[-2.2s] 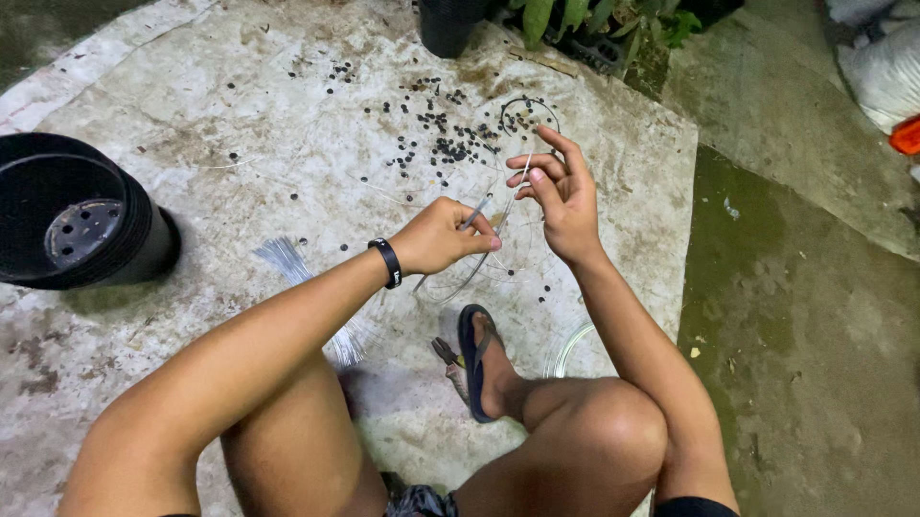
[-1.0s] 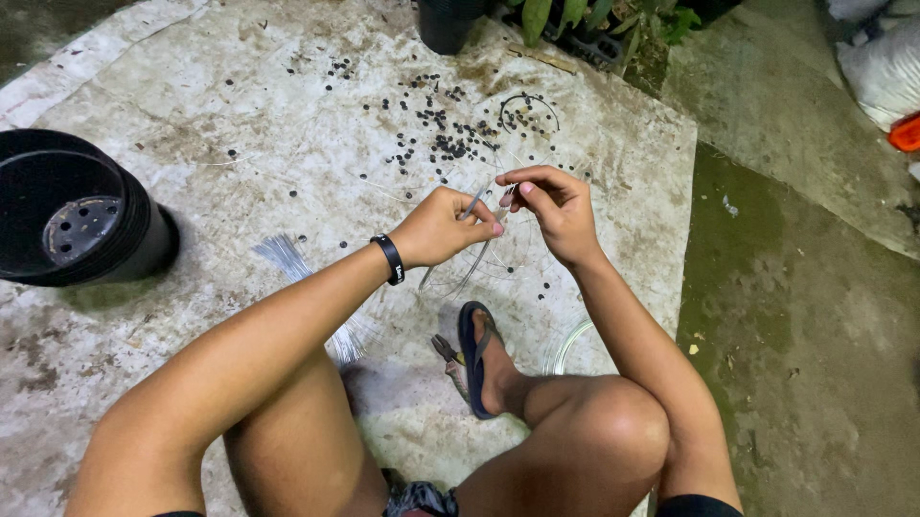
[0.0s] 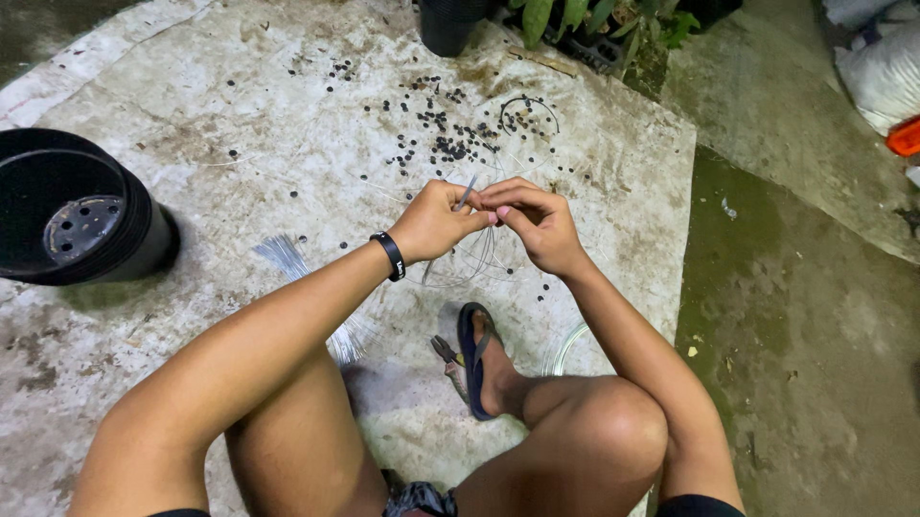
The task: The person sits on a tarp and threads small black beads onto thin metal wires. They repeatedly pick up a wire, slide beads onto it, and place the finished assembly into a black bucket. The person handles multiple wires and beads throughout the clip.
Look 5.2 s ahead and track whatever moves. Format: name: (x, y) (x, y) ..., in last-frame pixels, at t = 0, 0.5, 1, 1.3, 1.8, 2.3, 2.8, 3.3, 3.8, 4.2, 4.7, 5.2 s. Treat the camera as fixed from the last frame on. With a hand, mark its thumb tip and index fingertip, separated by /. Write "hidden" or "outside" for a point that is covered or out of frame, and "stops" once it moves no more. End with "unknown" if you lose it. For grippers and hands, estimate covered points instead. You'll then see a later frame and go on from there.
bundle of thin silver wires: (483, 220) (465, 211) (469, 210) (473, 212) (469, 211) (473, 213) (478, 214) (482, 229) (473, 223) (479, 226) (468, 217) (476, 215)
left hand: (492, 219)/(483, 221) (482, 190)/(482, 195) (488, 181)/(485, 186) (492, 187)/(489, 193) (479, 173)/(477, 182) (489, 188)/(483, 194) (488, 186)/(485, 191) (493, 218)/(489, 218) (490, 213)/(488, 214) (487, 214)/(485, 216) (481, 187)/(479, 193) (473, 169)/(483, 182)
right hand: (501, 210)/(487, 206) (484, 210)/(472, 213) (491, 199)/(485, 205) (494, 200)/(486, 204) (490, 208)/(484, 210) (493, 206)/(487, 205) (490, 220)/(491, 195) (507, 215)/(497, 193) (513, 211)/(498, 198) (506, 209)/(491, 193) (480, 217)/(474, 213) (483, 212)/(480, 213)

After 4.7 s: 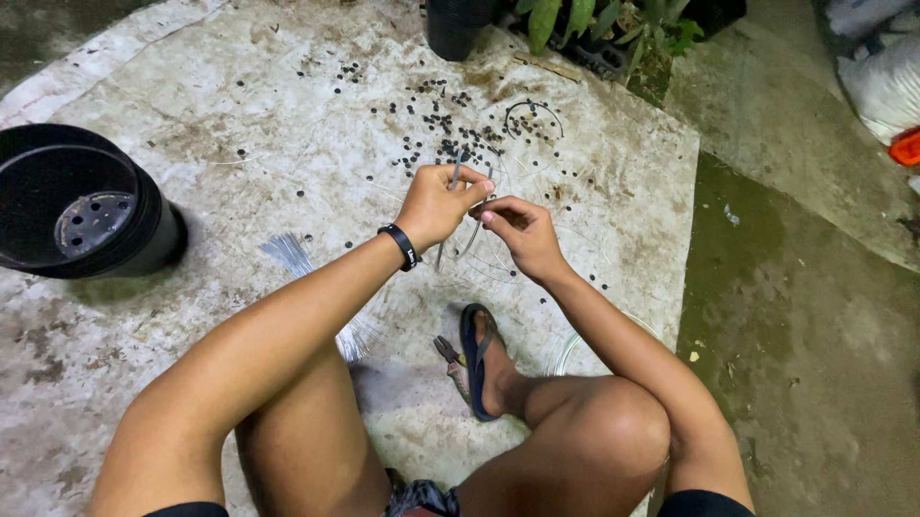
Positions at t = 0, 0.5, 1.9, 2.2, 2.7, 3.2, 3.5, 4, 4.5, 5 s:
bundle of thin silver wires: (474, 217) (482, 215) (481, 208) (477, 206) (482, 199) (488, 203) (490, 201) (493, 198) (473, 235) (464, 248)
left hand: (488, 187)/(486, 193) (480, 169)/(489, 182) (482, 174)/(491, 174) (476, 170)/(482, 170) (475, 162)/(483, 155) (487, 170)/(496, 170) (492, 170)/(502, 164) (494, 164)/(507, 162) (491, 209)/(501, 213) (486, 219)/(495, 225)
right hand: (486, 217)/(480, 213) (489, 211)/(486, 213) (484, 212)/(483, 211) (477, 211)/(472, 204) (485, 203)/(478, 222) (498, 200)/(474, 212) (492, 200)/(480, 212) (494, 205)/(483, 217) (517, 230)/(507, 180) (506, 235)/(482, 200)

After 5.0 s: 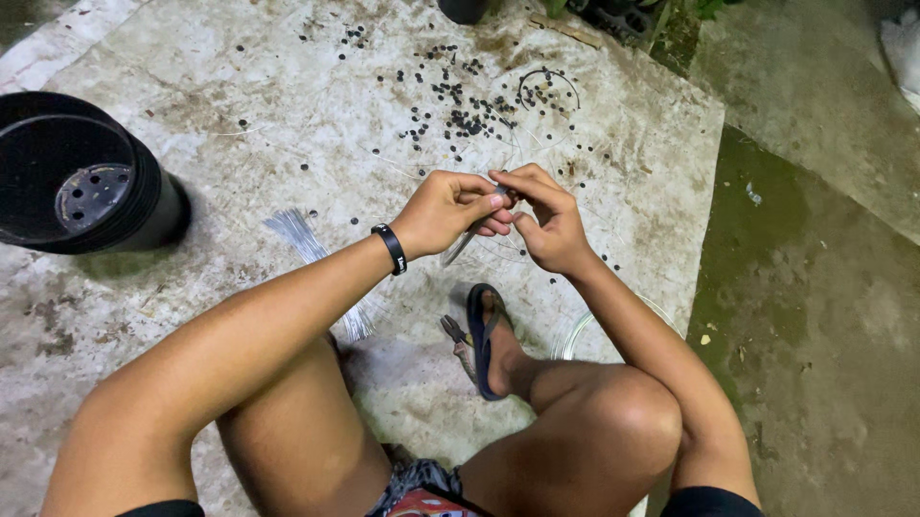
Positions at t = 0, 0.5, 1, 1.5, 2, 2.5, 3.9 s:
bundle of thin silver wires: (473, 228) (473, 227) (470, 228) (465, 228) (469, 218) (470, 182) (444, 164)
left hand: (497, 198)/(506, 204) (498, 193)/(509, 200) (497, 193)/(507, 198) (496, 191)/(506, 198) (493, 178)/(503, 180) (468, 129)/(476, 134) (414, 60)/(431, 84)
right hand: (518, 215)/(494, 178) (521, 215)/(503, 160) (515, 215)/(491, 171) (506, 211)/(503, 151) (496, 226)/(497, 154) (472, 203)/(459, 217) (456, 197)/(455, 219)

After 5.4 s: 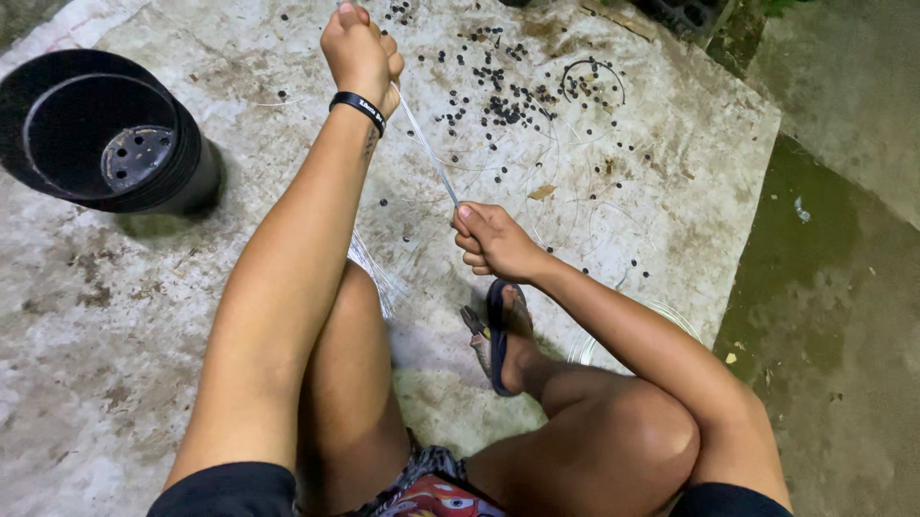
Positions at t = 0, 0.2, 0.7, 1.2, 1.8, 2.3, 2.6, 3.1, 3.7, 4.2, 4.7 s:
bundle of thin silver wires: (421, 136) (422, 134) (412, 135) (412, 138) (406, 135) (400, 136) (394, 149) (442, 146) (478, 151) (449, 160) (445, 166)
left hand: outside/(361, 7) outside outside/(347, 5) outside outside outside outside/(304, 9) outside outside/(454, 29) outside/(400, 20) outside/(416, 20)
right hand: (462, 208)/(471, 235) (460, 204)/(470, 230) (452, 205)/(460, 231) (465, 214)/(468, 240) (448, 220)/(457, 244) (456, 225)/(464, 251) (448, 228)/(461, 253) (457, 256)/(436, 265) (483, 165)/(476, 192) (458, 190)/(467, 216) (449, 195)/(458, 222)

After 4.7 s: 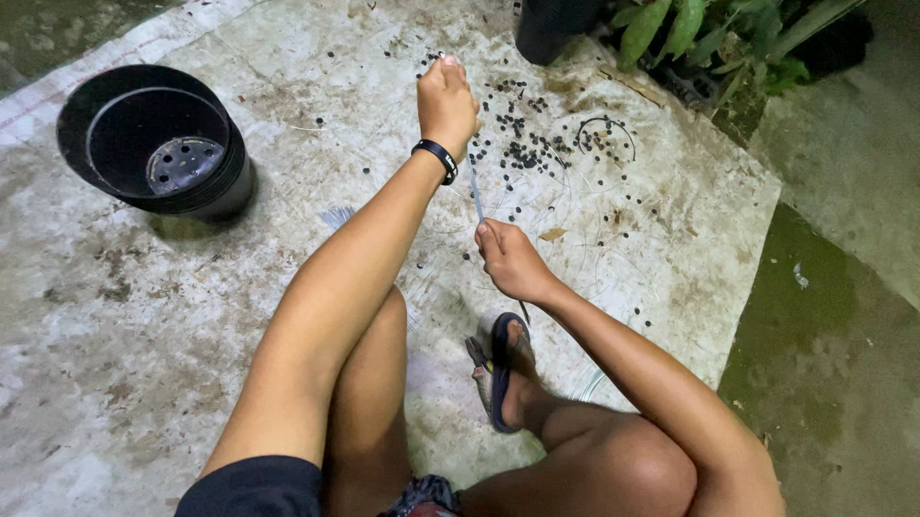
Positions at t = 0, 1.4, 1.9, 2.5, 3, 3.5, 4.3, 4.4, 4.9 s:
bundle of thin silver wires: (477, 198) (496, 188) (473, 186) (465, 186) (484, 181) (494, 177) (566, 185) stops
left hand: (450, 42)/(467, 69) (451, 77)/(476, 97) (405, 53)/(431, 72) (396, 42)/(420, 62) (414, 44)/(447, 62) (452, 61)/(477, 72) (559, 195)/(575, 181) (566, 203)/(585, 184) (569, 197)/(567, 203)
right hand: (478, 225)/(483, 250) (510, 222)/(519, 223) (480, 210)/(489, 219) (478, 215)/(482, 240) (502, 225)/(505, 245) (505, 237)/(506, 256) (582, 213)/(607, 148) (586, 224)/(598, 155) (576, 225)/(573, 172)

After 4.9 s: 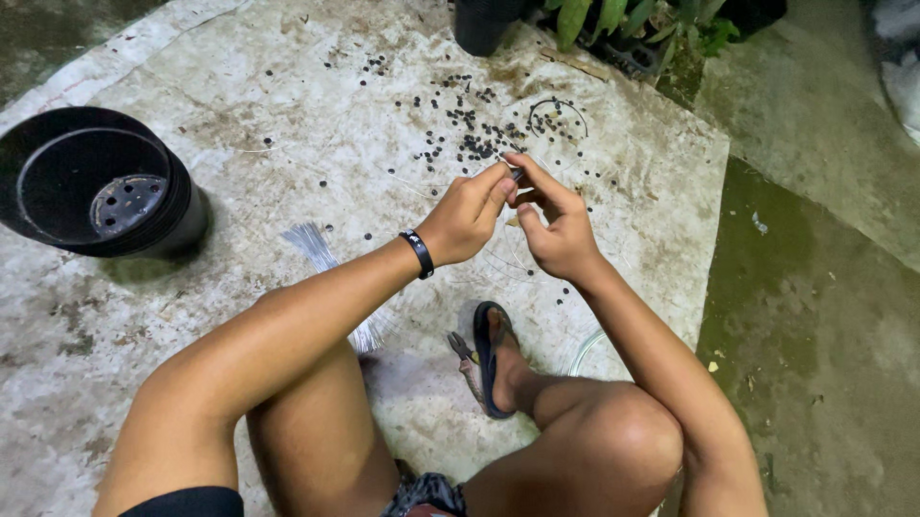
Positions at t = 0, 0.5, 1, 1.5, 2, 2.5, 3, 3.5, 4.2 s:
bundle of thin silver wires: (513, 177) (424, 239) (326, 217) (321, 272) (345, 291) stops
single thin silver wire: (413, 187) (413, 187) (413, 187) (413, 187) (413, 187) (413, 187) (413, 187) (421, 192) (439, 168)
left hand: (509, 181)/(509, 189) (420, 116)/(431, 141) (230, 101)/(260, 119) (263, 141)/(232, 133) (298, 160)/(279, 150) (317, 197)/(306, 204) (351, 199)/(334, 198) stops
right hand: (522, 208)/(510, 157) (424, 232)/(413, 186) (328, 251)/(326, 253) (327, 284)/(330, 288) (343, 265)/(362, 245) (471, 207)/(458, 185) (457, 203)/(441, 181) (446, 195)/(440, 190) (458, 167)/(458, 166)

